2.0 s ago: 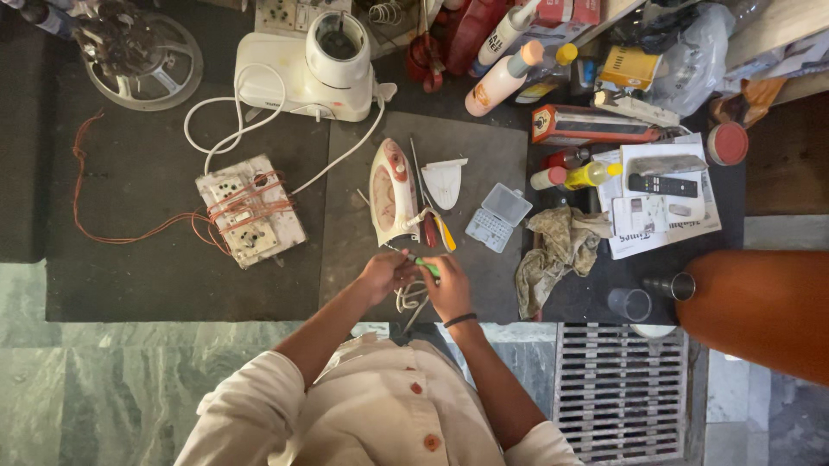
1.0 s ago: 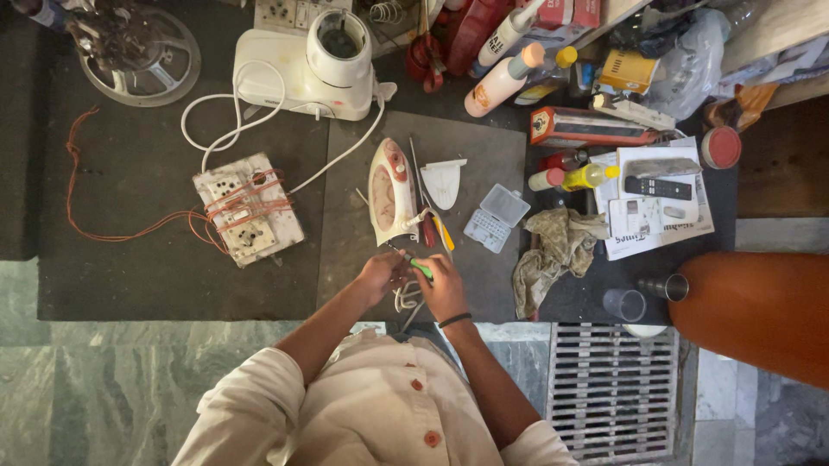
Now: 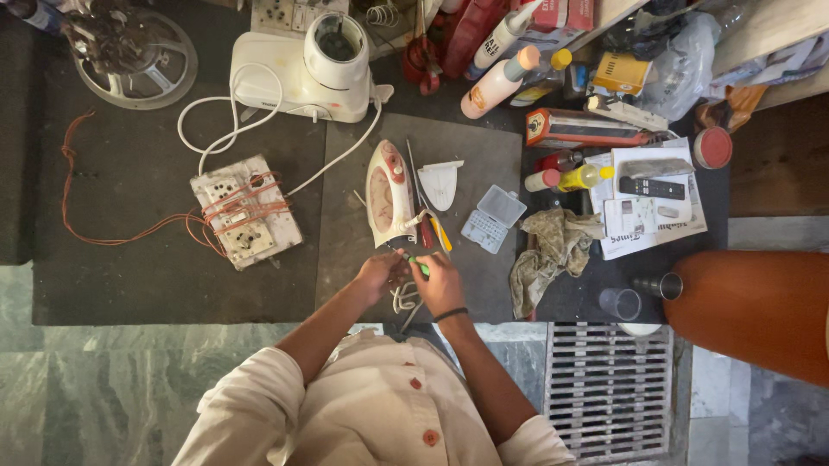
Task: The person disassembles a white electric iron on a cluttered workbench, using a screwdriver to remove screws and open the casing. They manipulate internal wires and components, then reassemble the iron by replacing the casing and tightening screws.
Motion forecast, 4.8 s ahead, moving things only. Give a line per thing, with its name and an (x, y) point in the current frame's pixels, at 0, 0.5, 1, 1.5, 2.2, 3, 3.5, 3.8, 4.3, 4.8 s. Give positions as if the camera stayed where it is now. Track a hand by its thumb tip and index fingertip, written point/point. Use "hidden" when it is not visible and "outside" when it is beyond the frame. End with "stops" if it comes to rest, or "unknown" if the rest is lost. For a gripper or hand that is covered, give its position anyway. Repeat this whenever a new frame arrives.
green-handled screwdriver: (418, 265) (408, 257) (397, 252) (405, 259) (420, 271) (413, 303) (409, 299) (401, 302) (395, 309) (389, 308)
iron's braided power cord: (405, 298) (402, 297) (400, 296) (416, 291) (406, 298) (440, 281) (435, 283) (440, 283) (437, 288) (431, 287)
left hand: (400, 251)/(406, 257) (393, 247)/(401, 252) (389, 247)/(394, 253) (385, 248)/(396, 248) (392, 253)/(404, 260) (453, 270)/(449, 284) (448, 264)/(450, 276) (440, 267)/(442, 279) (431, 270)/(436, 282) (421, 268)/(426, 279)
right hand: (412, 265)/(419, 260) (399, 256)/(407, 251) (389, 252)/(408, 263) (393, 254)/(395, 255) (409, 282)/(420, 280) (459, 248)/(451, 253) (458, 254)/(452, 257) (499, 242)/(495, 245) (482, 238)/(487, 234) (485, 236)/(489, 234)

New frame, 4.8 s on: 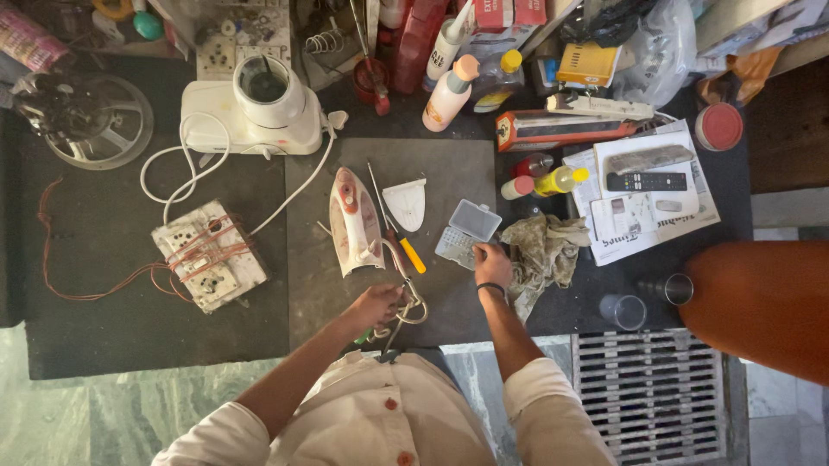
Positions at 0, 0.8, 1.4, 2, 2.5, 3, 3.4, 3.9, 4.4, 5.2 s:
right hand: (474, 247)/(479, 245) (471, 246)/(474, 242) (472, 246)/(478, 245) (471, 245)/(475, 243) (472, 244)/(477, 242) (474, 252)/(478, 247) (467, 249)/(472, 246) (472, 246)/(477, 244) (448, 277)/(444, 273) (432, 285)/(427, 281)

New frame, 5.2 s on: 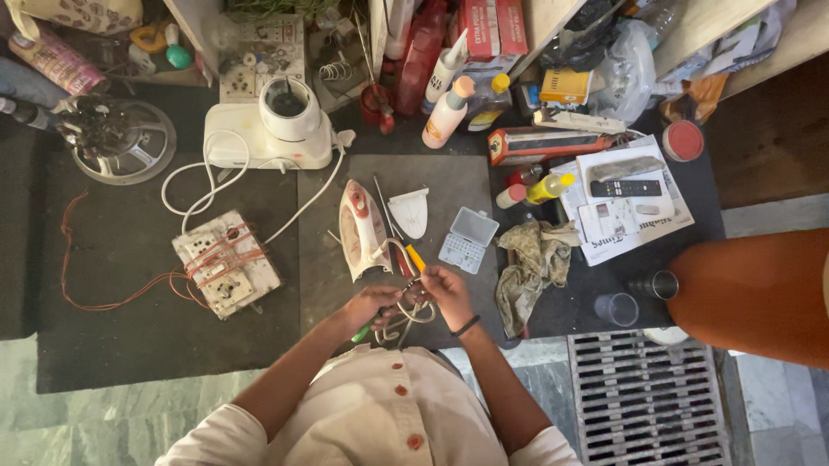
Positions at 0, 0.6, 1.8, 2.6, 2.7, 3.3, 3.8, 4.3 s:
green-handled screwdriver: (365, 330) (365, 329) (387, 290) stops
iron's braided power cord: (411, 312) (408, 313) (382, 323) stops
left hand: (399, 294)/(410, 303) (395, 292)/(400, 303) (378, 280)/(385, 287) (381, 279)/(389, 285) stops
right hand: (425, 277)/(421, 274) (419, 278)/(414, 272) (385, 295)/(389, 291) (385, 293)/(390, 292) stops

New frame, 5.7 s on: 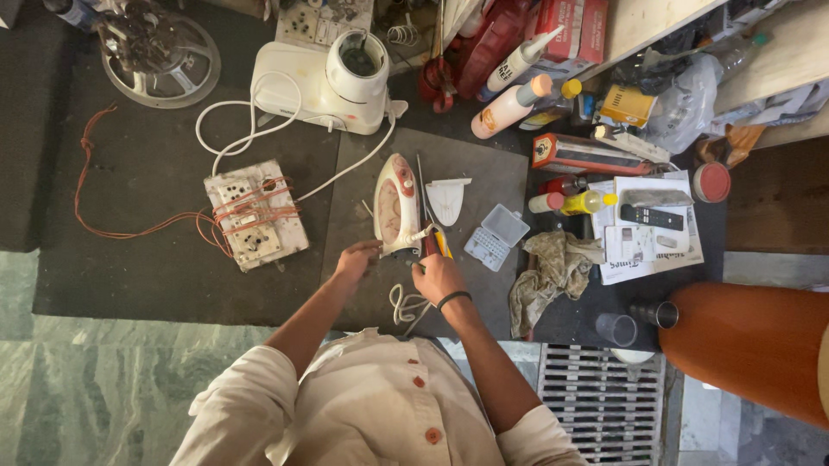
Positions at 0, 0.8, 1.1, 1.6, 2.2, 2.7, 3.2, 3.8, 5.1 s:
left hand: (374, 252)/(381, 244) (373, 251)/(381, 246) (373, 252)/(382, 246) (374, 252)/(382, 246) (373, 250)/(382, 244) (376, 248)/(383, 242) (415, 211)/(410, 211) (419, 209)/(414, 206) (420, 209)/(417, 204)
right hand: (413, 266)/(421, 272) (413, 260)/(422, 268) (413, 256)/(425, 268) (409, 255)/(419, 261) (411, 257)/(419, 261) (404, 253)/(416, 244) (408, 248)/(416, 244) (405, 258)/(412, 257) (416, 265)/(421, 261)

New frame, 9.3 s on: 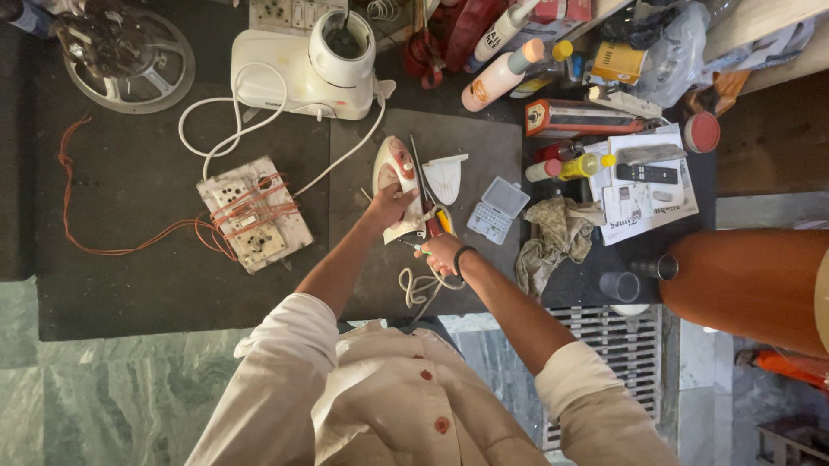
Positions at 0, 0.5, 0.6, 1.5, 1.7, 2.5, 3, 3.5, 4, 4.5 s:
right hand: (423, 247)/(417, 255) (423, 250)/(417, 256) (423, 251)/(417, 256) (424, 250)/(418, 256) (423, 250)/(416, 255) (422, 252)/(416, 255) (421, 251)/(415, 255) (418, 249)/(421, 253) (415, 245)/(419, 244) (415, 237)/(417, 233)

